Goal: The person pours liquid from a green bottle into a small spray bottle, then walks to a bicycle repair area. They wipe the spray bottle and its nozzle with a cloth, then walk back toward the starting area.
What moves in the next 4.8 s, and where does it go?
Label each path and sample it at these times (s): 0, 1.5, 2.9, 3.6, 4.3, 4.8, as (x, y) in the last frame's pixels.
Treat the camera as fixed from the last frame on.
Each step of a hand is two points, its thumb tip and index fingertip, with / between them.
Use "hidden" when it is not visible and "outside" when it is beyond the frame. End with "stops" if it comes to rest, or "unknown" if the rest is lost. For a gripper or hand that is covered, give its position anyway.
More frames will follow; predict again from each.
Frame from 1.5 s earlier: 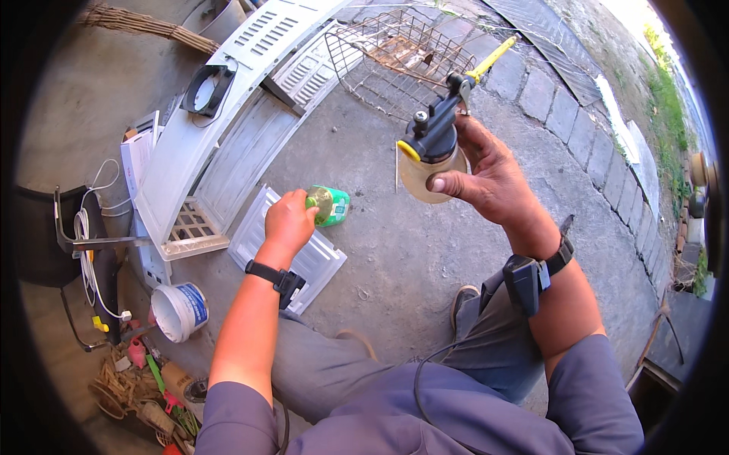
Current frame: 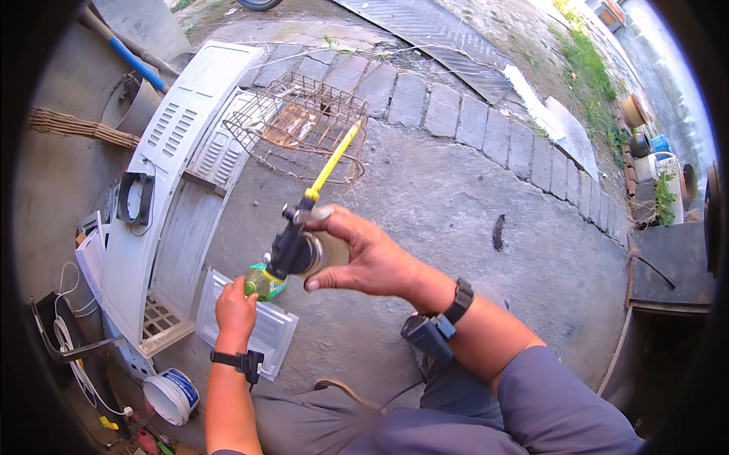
green bottle: (262, 283) outside hidden hidden hidden hidden
left hand: (255, 299)/(242, 282) outside outside outside outside outside

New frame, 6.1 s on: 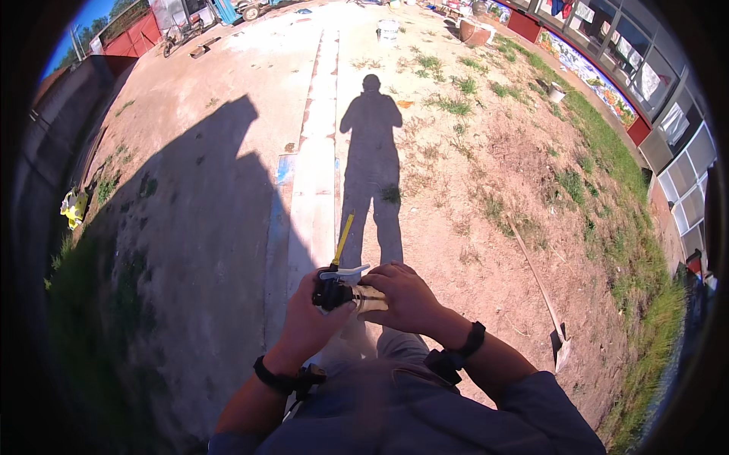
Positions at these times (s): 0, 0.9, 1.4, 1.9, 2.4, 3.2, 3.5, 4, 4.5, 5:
translucent spray bottle body: (371, 299) (348, 379) outside (276, 394) (218, 229) (263, 85) (253, 60) (265, 31) (284, 10) outside
black spray head with yellow nozzle: (333, 287) (346, 454) outside outside (268, 411) (183, 194) (180, 178) (198, 94) (220, 64) (250, 35)
left hand: (354, 305)/(334, 270) (357, 447)/(338, 451) outside outside (270, 401)/(267, 406) (190, 192)/(183, 199) (188, 174)/(182, 181) (203, 92)/(198, 96) (225, 63)/(220, 66) (254, 34)/(251, 36)
right hand: (368, 315)/(367, 280) (372, 384)/(337, 384) outside (299, 393)/(267, 395) (224, 240)/(210, 223) (255, 94)/(261, 85) (248, 66)/(253, 58) (259, 36)/(266, 30) (279, 13)/(285, 9) outside

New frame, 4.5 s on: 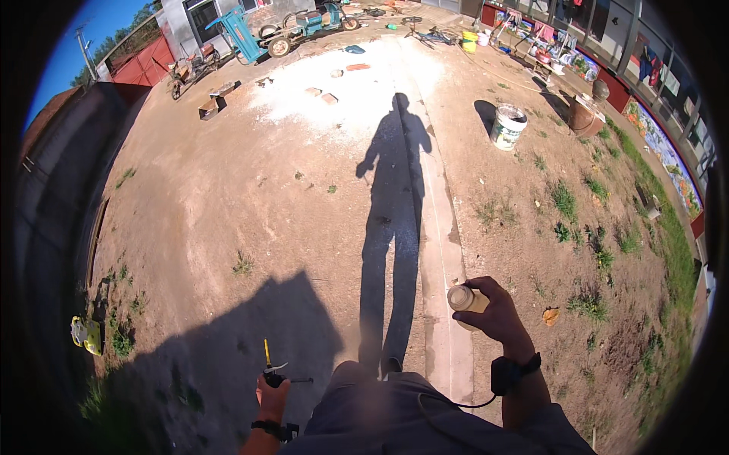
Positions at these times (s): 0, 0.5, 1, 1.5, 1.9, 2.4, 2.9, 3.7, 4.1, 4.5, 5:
translucent spray bottle body: (468, 299) (464, 140) (458, 73) (451, 44) (453, 34) (447, 20) (442, 12) (443, 8) (447, 7) stops
black spray head with yellow nozzle: (273, 377) (304, 209) (343, 129) (364, 84) (371, 50) (371, 49) (383, 29) (396, 18) (403, 16) stops
left hand: (288, 380)/(274, 374) (316, 212)/(306, 208) (351, 132)/(343, 129) (371, 86)/(365, 84) (376, 53)/(372, 50) (376, 49)/(368, 49) (387, 30)/(382, 29) (400, 19)/(398, 20) (405, 16)/(403, 17) stops
right hand: (455, 317)/(466, 287) (454, 149)/(464, 134) (452, 78)/(457, 71) (447, 45)/(451, 43) (448, 34)/(453, 34) (444, 21)/(447, 19) (439, 13)/(441, 11) (440, 8)/(443, 7) (444, 7)/(447, 6) stops

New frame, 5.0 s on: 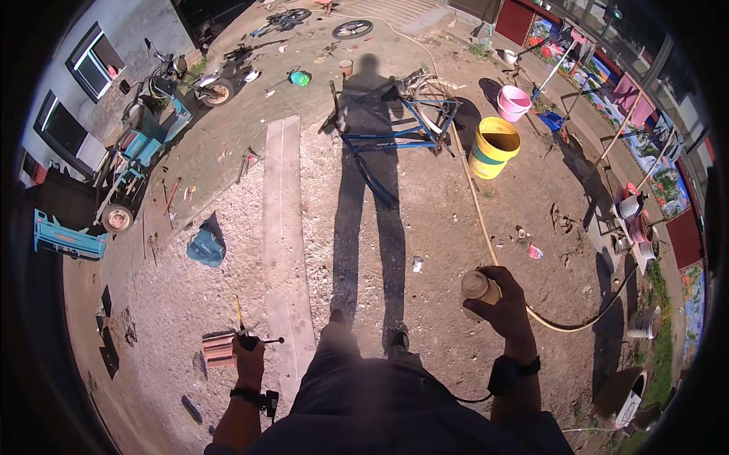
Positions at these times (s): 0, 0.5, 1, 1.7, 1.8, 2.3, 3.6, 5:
translucent spray bottle body: (481, 291) (350, 175) (311, 95) (292, 43) (288, 37) (280, 29) (292, 19) (312, 1)
black spray head with yellow nozzle: (247, 340) (216, 303) (203, 243) (203, 156) (202, 142) (201, 127) (209, 113) (237, 56)
left hand: (260, 341)/(248, 335) (227, 300)/(215, 296) (212, 240)/(202, 240) (210, 154)/(202, 157) (210, 140)/(202, 143) (209, 124)/(200, 128) (216, 111)/(205, 115) (242, 56)/(237, 57)
right hand: (464, 305)/(479, 273) (341, 193)/(349, 162) (304, 110)/(308, 90) (287, 51)/(291, 40) (282, 44)/(287, 35) (275, 33)/(279, 27) (288, 23)/(291, 19) (309, 3)/outside

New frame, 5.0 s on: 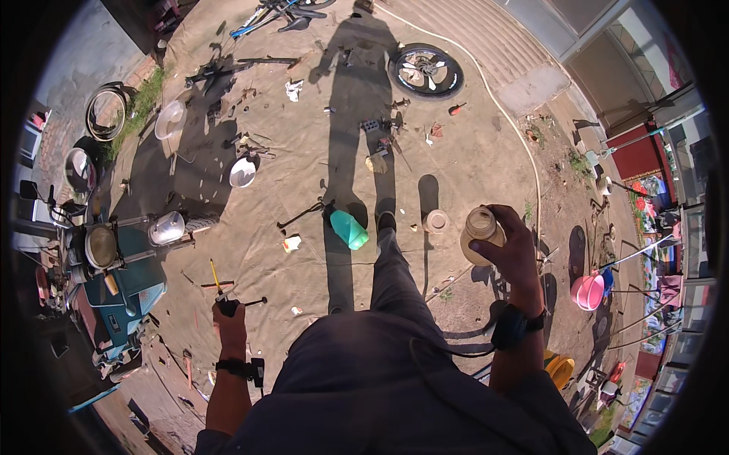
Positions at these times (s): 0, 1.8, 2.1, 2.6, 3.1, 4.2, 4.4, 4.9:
translucent spray bottle body: (482, 234) (324, 52) (332, 46) (334, 44) (330, 39) outside outside outside
black spray head with yellow nozzle: (227, 305) (294, 80) (298, 98) (298, 98) (297, 100) outside stops
white cloth: (294, 89) (294, 89) (294, 89) (290, 93) (288, 95) outside outside outside
left hand: (240, 305)/(227, 301) (300, 89)/(295, 91) (299, 109)/(297, 111) (300, 109)/(295, 112) (302, 109)/(297, 112) outside stops
right hand: (472, 249)/(484, 209) (322, 55)/(322, 53) (332, 47)/(329, 47) (333, 45)/(330, 45) (330, 40)/(326, 41) outside outside outside

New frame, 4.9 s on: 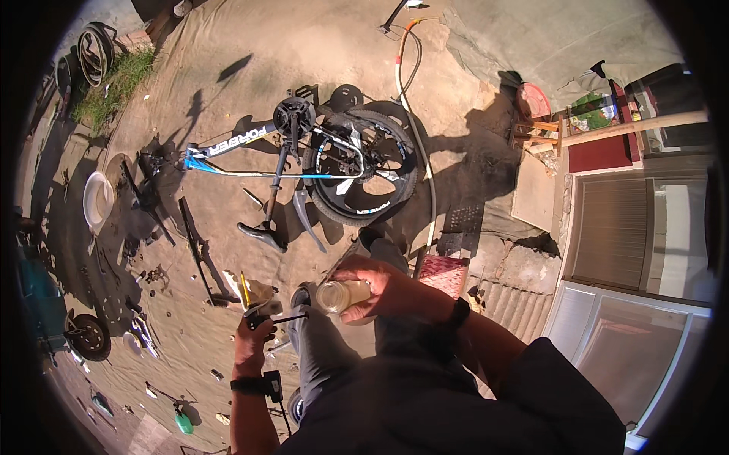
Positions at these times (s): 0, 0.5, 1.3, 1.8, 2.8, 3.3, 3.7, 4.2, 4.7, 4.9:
translucent spray bottle body: (344, 297) (349, 272) (302, 244) (294, 250) (306, 266) (314, 278) (317, 288) (306, 295) stops
black spray head with yellow nozzle: (255, 316) (305, 315) (294, 308) (309, 286) (328, 301) stops
white cloth: (251, 291) (291, 290) (278, 297) (294, 283) (296, 284) (305, 287) (310, 294) (302, 309) stops
left hand: (269, 322)/(267, 313) (315, 310)/(310, 303) (300, 301)/(298, 301) (317, 279)/(316, 282) (302, 293)/(286, 290) (315, 289)/(296, 280) (318, 295)/(301, 286) (299, 315)/(292, 299) (313, 309)/(297, 298) (308, 314)/(292, 303)
right hand: (345, 319)/(334, 280) (352, 286)/(338, 265) (300, 246)/(289, 232) (295, 253)/(281, 239) (300, 261)/(290, 260) (309, 282)/(294, 276) (311, 289)/(293, 281) (303, 280)/(297, 285) (297, 275)/(297, 278) (297, 272)/(296, 274)

